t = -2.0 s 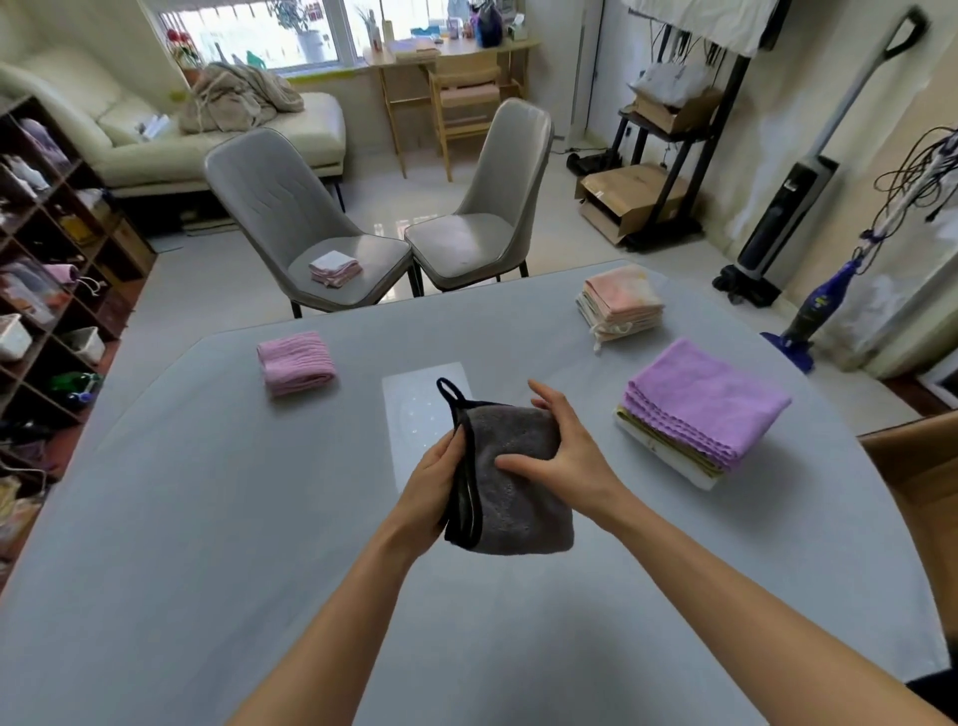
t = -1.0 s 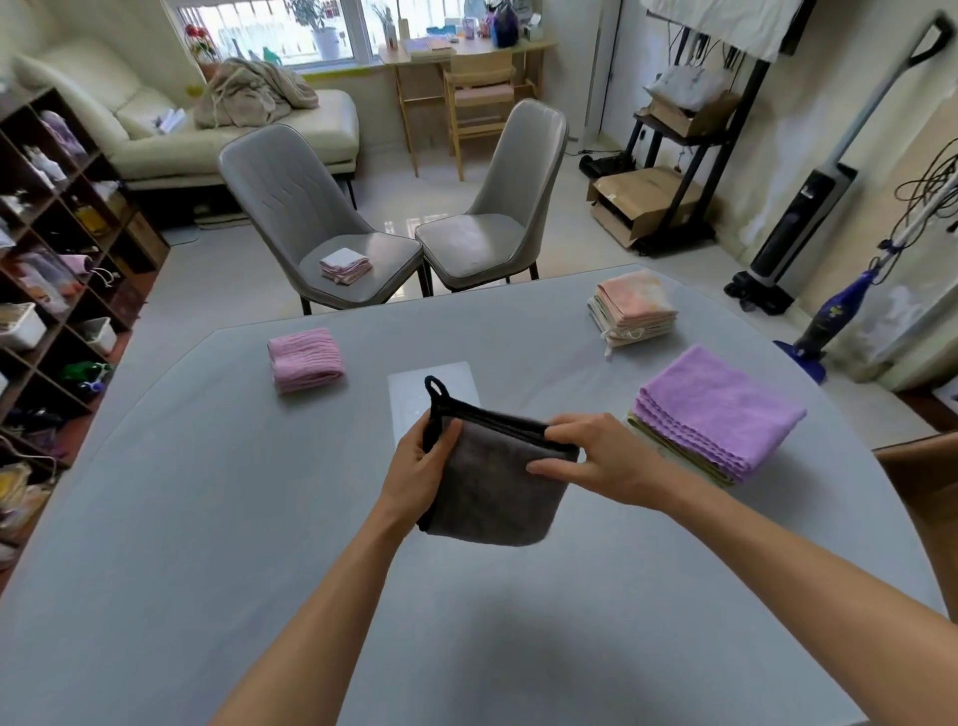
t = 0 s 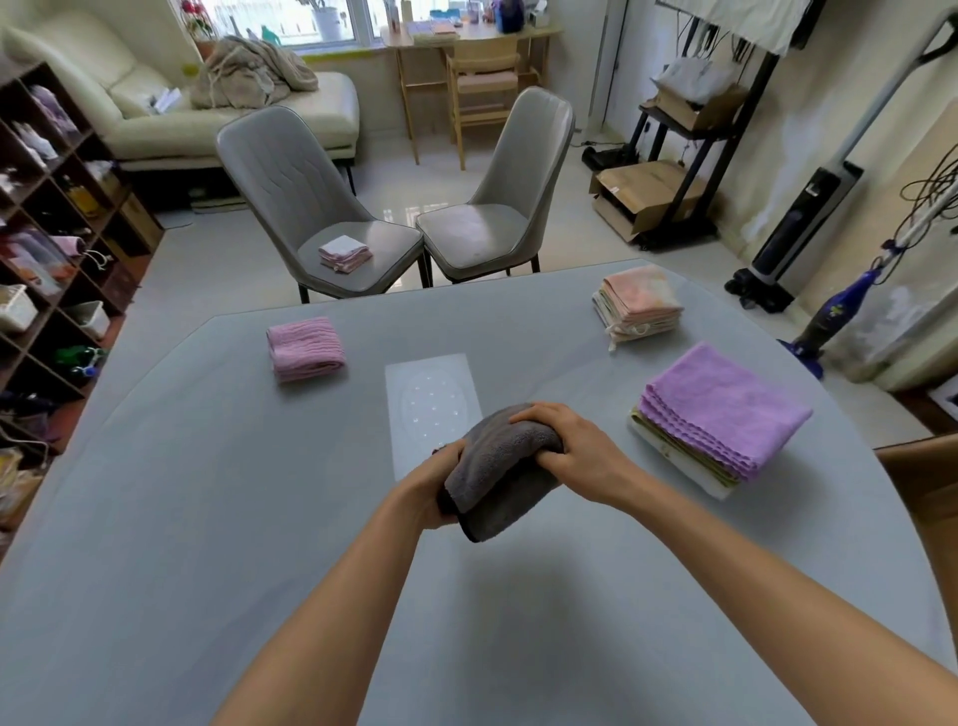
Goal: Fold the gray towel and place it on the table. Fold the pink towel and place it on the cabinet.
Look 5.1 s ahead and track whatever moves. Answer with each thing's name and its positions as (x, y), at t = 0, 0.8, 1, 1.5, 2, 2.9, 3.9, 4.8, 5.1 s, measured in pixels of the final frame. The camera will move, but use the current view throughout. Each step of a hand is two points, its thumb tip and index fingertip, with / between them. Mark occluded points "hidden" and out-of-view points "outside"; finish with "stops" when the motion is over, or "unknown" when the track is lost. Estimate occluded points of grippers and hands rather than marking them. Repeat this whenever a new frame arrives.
gray towel with black trim: (501, 472) (527, 448) (536, 456) (675, 418) (740, 382) (718, 406) hidden hidden hidden
left hand: (499, 443)/(508, 464) (501, 387)/(492, 389) (504, 403)/(494, 412) (635, 357)/(621, 381) (700, 380)/(696, 388) (722, 417)/(689, 371) outside outside outside
right hand: (542, 454)/(506, 423) (537, 413)/(537, 423) (545, 417)/(557, 402) (684, 430)/(736, 391) (771, 371)/(766, 349) (731, 397)/(724, 366) outside outside outside

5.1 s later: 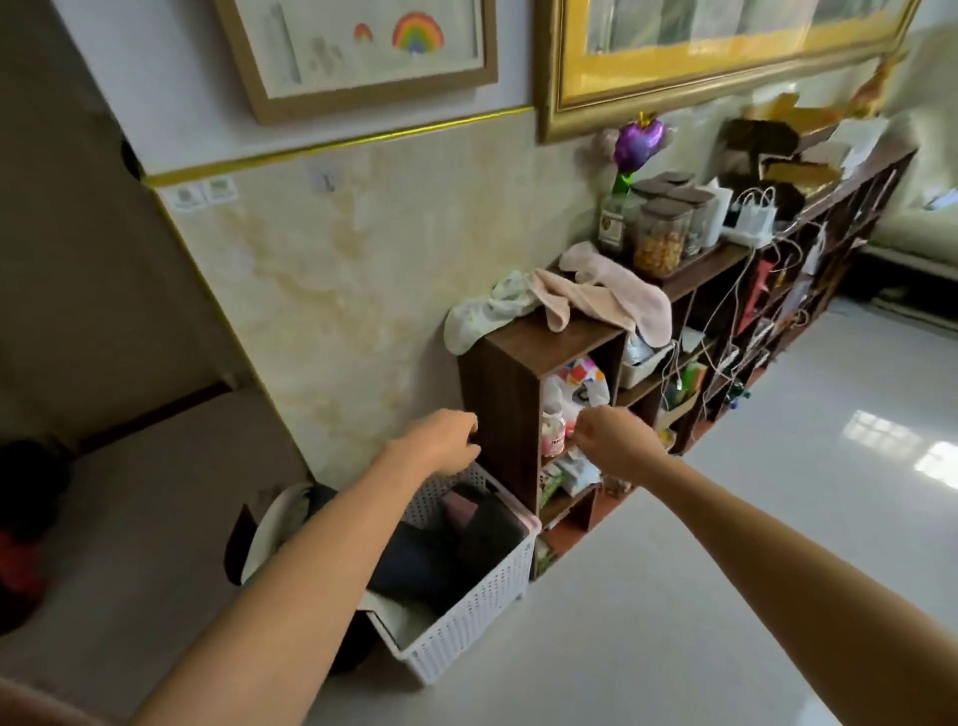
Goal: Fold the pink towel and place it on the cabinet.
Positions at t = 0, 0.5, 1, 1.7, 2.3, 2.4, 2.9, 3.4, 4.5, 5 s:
peach-pink square towel: (576, 299) (576, 299) (561, 306) (560, 282) (545, 278) (538, 313) (547, 328) (539, 339) (567, 294) (558, 338)
left hand: (479, 440)/(474, 422) (548, 305)/(537, 282) (567, 265)/(556, 242) (546, 212)/(548, 227) (535, 260)/(513, 272) (527, 302)/(506, 297) (512, 273)/(509, 278) (504, 286)/(500, 292) (538, 256)/(554, 241) (516, 301)/(511, 286)
right hand: (583, 424)/(584, 443) (595, 306)/(598, 297) (586, 259)/(579, 260) (604, 250)/(604, 255) (595, 274)/(589, 277) (599, 314)/(597, 322) (589, 294)/(593, 295) (575, 307)/(580, 306) (606, 244)/(616, 244) (607, 282)/(605, 269)

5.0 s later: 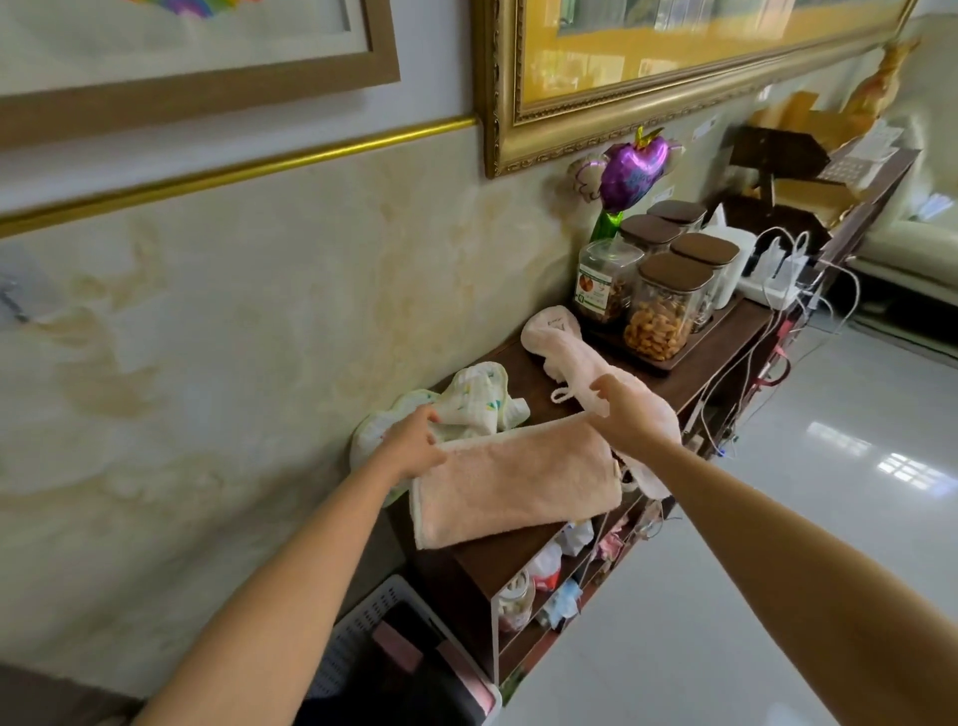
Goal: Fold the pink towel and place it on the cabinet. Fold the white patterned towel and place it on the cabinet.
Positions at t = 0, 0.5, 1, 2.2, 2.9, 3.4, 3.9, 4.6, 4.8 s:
peach-pink square towel: (516, 481) (508, 484) (521, 495) (514, 445) (496, 466) (490, 513) (488, 527) (497, 529) (497, 529)
white patterned towel with green trim: (442, 415) (442, 415) (442, 415) (442, 415) (442, 415) (442, 415) (442, 415) (442, 415) (418, 410)
left hand: (446, 456)/(440, 420) (415, 478)/(404, 502) (440, 487)/(395, 501) (474, 398)/(478, 397) (453, 445)/(464, 438) (444, 494)/(432, 502) (463, 521)/(462, 481) (428, 468)/(426, 459) (399, 446)/(397, 430)
right hand: (592, 415)/(586, 390) (593, 473)/(609, 473) (597, 450)/(606, 471) (511, 391)/(522, 430) (530, 435)/(529, 453) (523, 468)/(520, 470) (501, 501)/(494, 471) (503, 430)/(495, 420) (481, 394)/(465, 387)

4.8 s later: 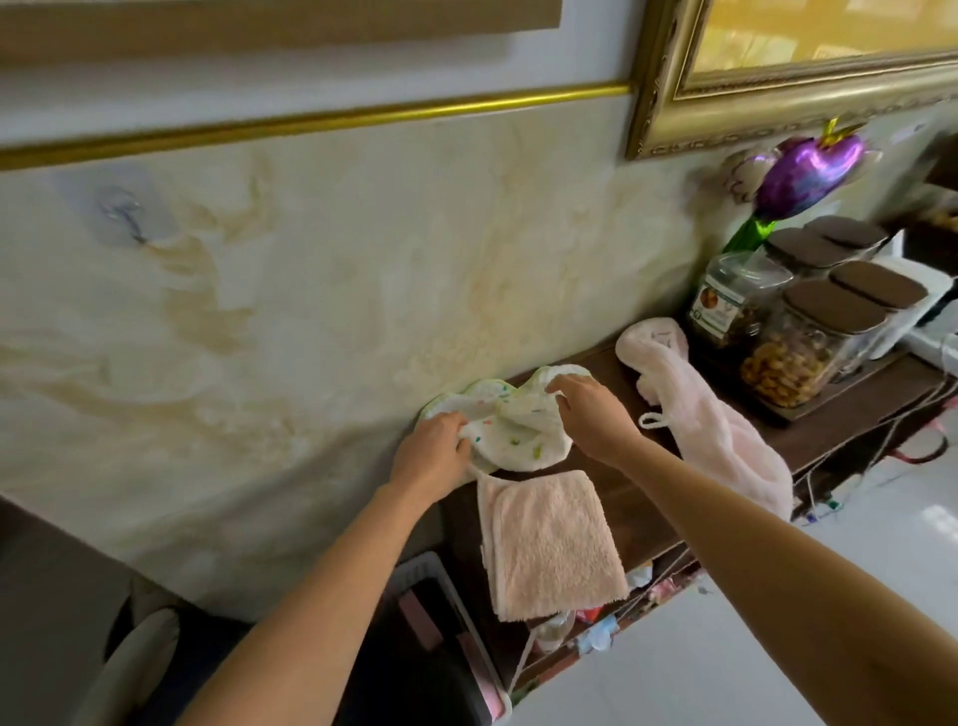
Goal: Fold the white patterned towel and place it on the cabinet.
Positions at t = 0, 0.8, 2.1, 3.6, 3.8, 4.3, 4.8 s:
white patterned towel with green trim: (506, 419) (500, 377) (695, 310) (769, 408) (763, 401) (820, 385) (923, 378)
left hand: (465, 431)/(467, 414) (552, 382)/(547, 379) (489, 283)/(485, 284) (789, 444)/(779, 443) (752, 419)/(745, 421) (682, 325)/(681, 330) (764, 304)/(756, 319)
right hand: (565, 397)/(548, 385) (592, 344)/(596, 348) (674, 271)/(657, 264) (671, 358)/(649, 339) (664, 368)/(651, 344) (706, 278)/(696, 286) (786, 251)/(763, 255)

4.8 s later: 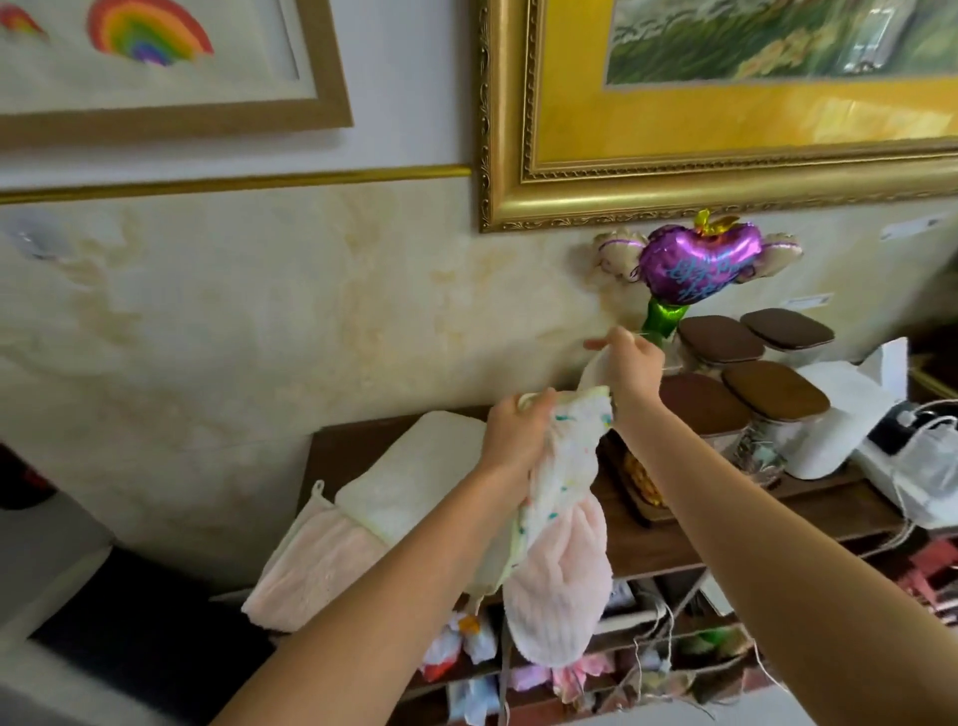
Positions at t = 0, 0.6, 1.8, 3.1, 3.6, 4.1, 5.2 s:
white patterned towel with green trim: (479, 479) (450, 502) (418, 401) (386, 424) (404, 543) (405, 539) (390, 525)
left hand: (555, 391)/(556, 405) (348, 472)/(344, 488) (331, 351)/(337, 357) (284, 345)/(289, 343) (323, 456)/(346, 456) (374, 464)/(356, 438) (388, 595)/(409, 559)
right hand: (611, 342)/(587, 343) (452, 399)/(446, 399) (465, 316)/(474, 326) (428, 319)/(421, 331) (467, 430)/(462, 431) (439, 464)/(438, 436) (445, 598)/(423, 550)

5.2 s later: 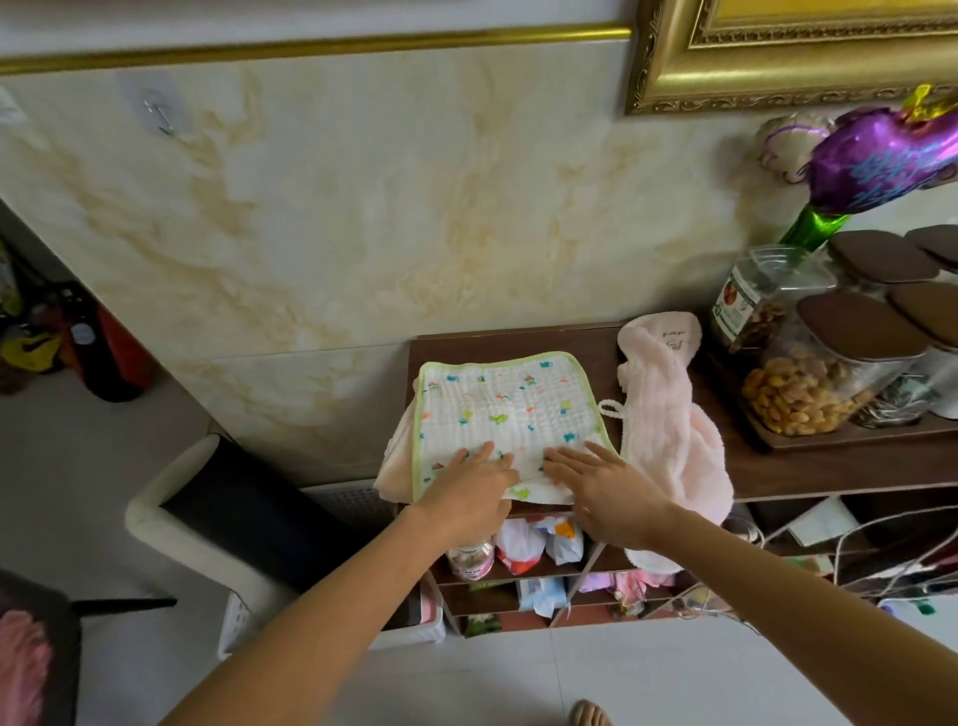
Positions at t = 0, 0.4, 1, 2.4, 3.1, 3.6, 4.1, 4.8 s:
white patterned towel with green trim: (506, 427) (501, 417) (504, 397) (508, 346) (525, 377) (511, 426) (521, 434) (525, 431)
left hand: (508, 490)/(523, 460) (480, 477)/(501, 467) (458, 364)/(443, 375) (467, 321)/(474, 314) (468, 342)/(462, 342) (462, 463)/(466, 447) (531, 436)/(529, 393) (520, 461)/(531, 398)
right hand: (562, 498)/(537, 453) (584, 466)/(549, 456) (545, 353)/(545, 362) (570, 330)/(585, 320) (589, 360)/(609, 347) (574, 455)/(557, 440) (597, 392)/(611, 398) (611, 374)/(606, 374)

